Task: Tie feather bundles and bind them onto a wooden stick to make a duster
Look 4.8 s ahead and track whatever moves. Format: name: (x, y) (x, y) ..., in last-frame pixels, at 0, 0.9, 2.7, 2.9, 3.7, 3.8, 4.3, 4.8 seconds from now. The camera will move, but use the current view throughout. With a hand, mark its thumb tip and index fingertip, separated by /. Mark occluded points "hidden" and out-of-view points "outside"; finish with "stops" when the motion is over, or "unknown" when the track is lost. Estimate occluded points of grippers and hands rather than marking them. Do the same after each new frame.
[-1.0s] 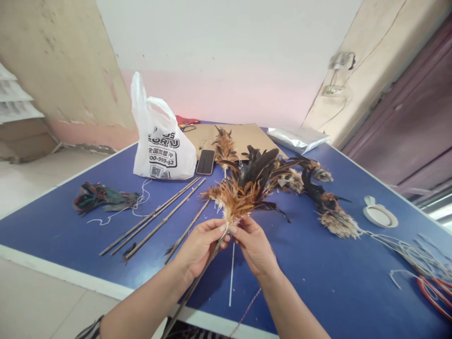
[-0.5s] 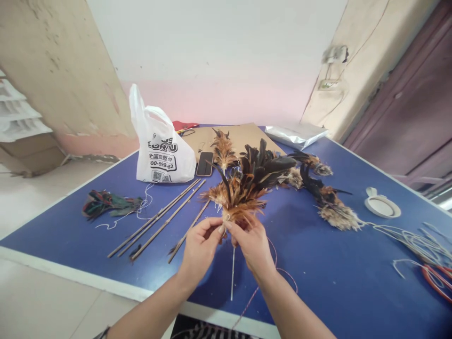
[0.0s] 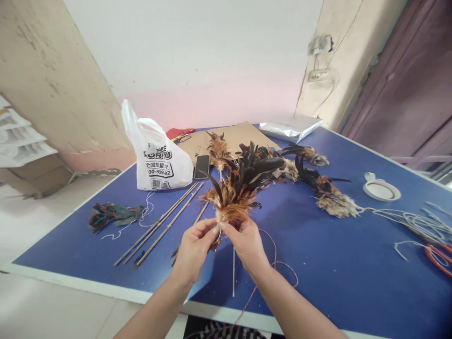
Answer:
wooden stick with feather head: (223, 215) (203, 209) (162, 191) (195, 201) (203, 228) (199, 226) (192, 210) (201, 199)
pink string: (273, 250) (262, 267) hidden (291, 255) (292, 263) (290, 262) (257, 245) (257, 245)
left hand: (221, 228)/(222, 223) (197, 220)/(201, 212) (165, 206)/(167, 201) (194, 216)/(194, 212) (203, 239)/(204, 241) (200, 241)/(200, 243) (194, 222)/(195, 218) (202, 211)/(202, 206)
right hand: (221, 222)/(223, 217) (210, 239)/(199, 241) unknown

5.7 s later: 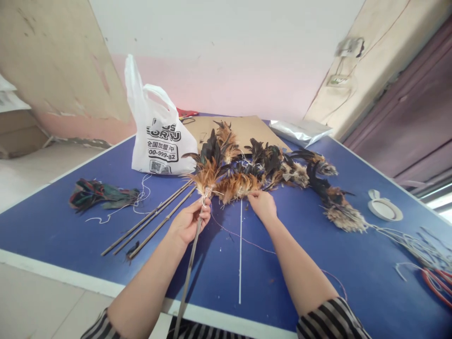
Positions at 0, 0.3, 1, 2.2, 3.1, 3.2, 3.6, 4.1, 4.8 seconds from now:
wooden stick with feather head: (205, 189) (208, 190) (210, 192) (214, 201) (214, 200) (214, 201) (213, 200) (213, 200) (205, 195)
pink string: (267, 250) (267, 250) (267, 250) (267, 250) (267, 250) (267, 250) (267, 250) (267, 250) (299, 277)
brown feather bundle: (244, 186) (246, 184) (248, 188) (219, 189) stops
left hand: (205, 203)/(206, 197) (207, 204)/(208, 199) (210, 206)/(211, 201) (216, 205)/(219, 206) (217, 206)/(218, 205) (217, 206)/(218, 205) (216, 205)/(218, 206) (215, 206)/(215, 206) (205, 213)/(202, 203)
right hand: (249, 196)/(246, 198) (245, 193)/(245, 196) (257, 187)/(262, 184) (229, 190)/(232, 191) (220, 201)/(223, 205) (220, 202)/(223, 205) (219, 203)/(220, 203) (225, 204)/(227, 192) (216, 269)/(202, 273)

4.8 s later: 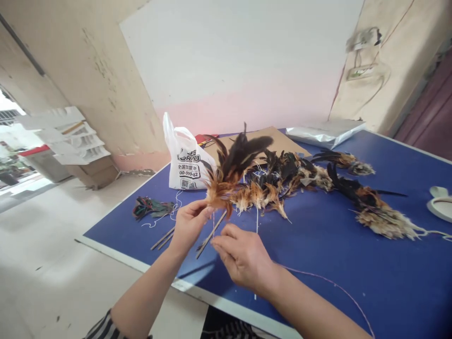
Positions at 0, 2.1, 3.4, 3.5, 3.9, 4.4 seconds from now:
wooden stick with feather head: (214, 198) (245, 198) (235, 200) (234, 200) (237, 203) (237, 211)
pink string: (309, 274) (272, 278) stops
brown feather bundle: (220, 192) (247, 189) (238, 192) (237, 193) (239, 195) (236, 199)
brown feather bundle: (257, 195) (257, 195) (271, 194) (274, 196) (264, 189) (242, 197)
left hand: (214, 210)/(212, 204) (242, 206)/(244, 204) (232, 211)/(232, 207) (232, 211)/(232, 207) (233, 211)/(236, 206) (235, 212)/(237, 209)
right hand: (221, 247)/(212, 251) (300, 240)/(294, 224) (271, 197)/(274, 199) (274, 195)/(277, 198) (267, 198)/(273, 202) (244, 207)/(248, 208)

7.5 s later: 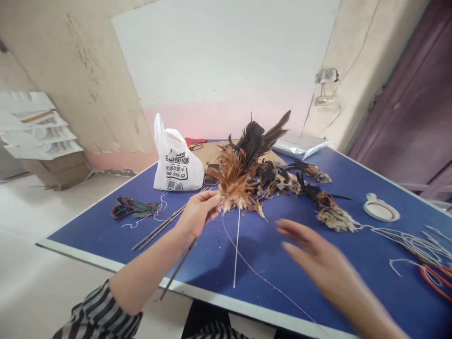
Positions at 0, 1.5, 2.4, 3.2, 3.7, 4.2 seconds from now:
wooden stick with feather head: (225, 190) (232, 213) (202, 220) (221, 197) (211, 195) (214, 196)
pink string: (262, 278) (234, 264) (320, 253) (269, 238) (246, 232) (246, 232)
brown feather bundle: (230, 180) (241, 204) (213, 223) (225, 188) (212, 187) (215, 189)
brown feather bundle: (234, 185) (245, 205) (218, 242) (229, 191) (215, 188) (218, 190)
left hand: (223, 198)/(222, 198) (219, 229)/(229, 224) (194, 226)/(198, 229) (223, 200)/(224, 198) (215, 199)/(215, 198) (217, 200)/(218, 200)

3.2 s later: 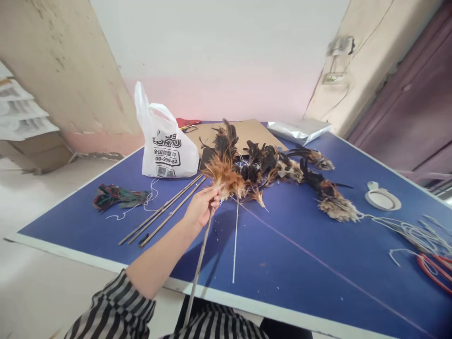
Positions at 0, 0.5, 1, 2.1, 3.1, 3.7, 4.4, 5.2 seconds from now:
wooden stick with feather head: (220, 187) (208, 184) (211, 186) (215, 189) (220, 192) (220, 191) (219, 187) (220, 191)
pink string: (276, 238) (249, 228) stops
brown feather bundle: (224, 177) (208, 175) (212, 177) (216, 180) (222, 180) stops
brown feather bundle: (229, 181) (212, 177) (216, 178) (220, 182) (225, 181) stops
brown feather bundle: (241, 188) (236, 182) (237, 182) (245, 187) (225, 186) (225, 184) (244, 175) (227, 183)
left hand: (222, 191)/(222, 189) (212, 189)/(212, 187) (215, 190)/(215, 190) (218, 191)/(218, 193) (223, 191)/(223, 195) (223, 193)/(220, 195) (219, 193)/(220, 191) (222, 190)/(222, 197)

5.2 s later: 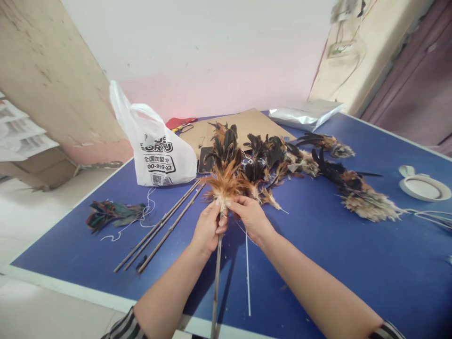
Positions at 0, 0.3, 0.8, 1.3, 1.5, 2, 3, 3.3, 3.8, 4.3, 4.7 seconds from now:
wooden stick with feather head: (222, 202) (222, 200) (219, 196) (219, 195) (220, 203) (205, 204) (223, 230) (219, 267) (128, 179) (215, 215) (215, 214)
pink string: (245, 233) (245, 233) (235, 231) (226, 229) (223, 231) (215, 235) outside (312, 337) outside outside outside
brown feather bundle: (222, 186) (223, 186) (220, 181) (228, 183) (232, 192) (213, 185) (241, 243) (239, 273) (126, 163) (219, 193) (218, 197)
brown feather bundle: (227, 187) (227, 187) (225, 183) (233, 186) (238, 194) (220, 190) (247, 249) (245, 286) (136, 163) (227, 196) (224, 198)
brown feather bundle: (229, 193) (229, 192) (226, 189) (232, 193) (236, 199) (219, 197) (240, 251) (237, 286) (132, 169) (224, 203) (223, 204)
left hand: (223, 201)/(225, 208) (224, 201)/(227, 209) (223, 196)/(222, 207) (218, 210)/(223, 214) (214, 217)/(224, 216) (209, 211)/(209, 215) (202, 253)/(221, 242) (190, 275)/(211, 265) (134, 196)/(129, 195) (215, 224)/(213, 221) (213, 226)/(210, 228)
right hand: (226, 202)/(228, 206) (225, 203)/(229, 204) (228, 202)/(223, 201) (229, 222)/(228, 230) (221, 224)/(224, 235) (231, 241)/(225, 242) (223, 209)/(227, 211) (233, 188)/(234, 192) unknown

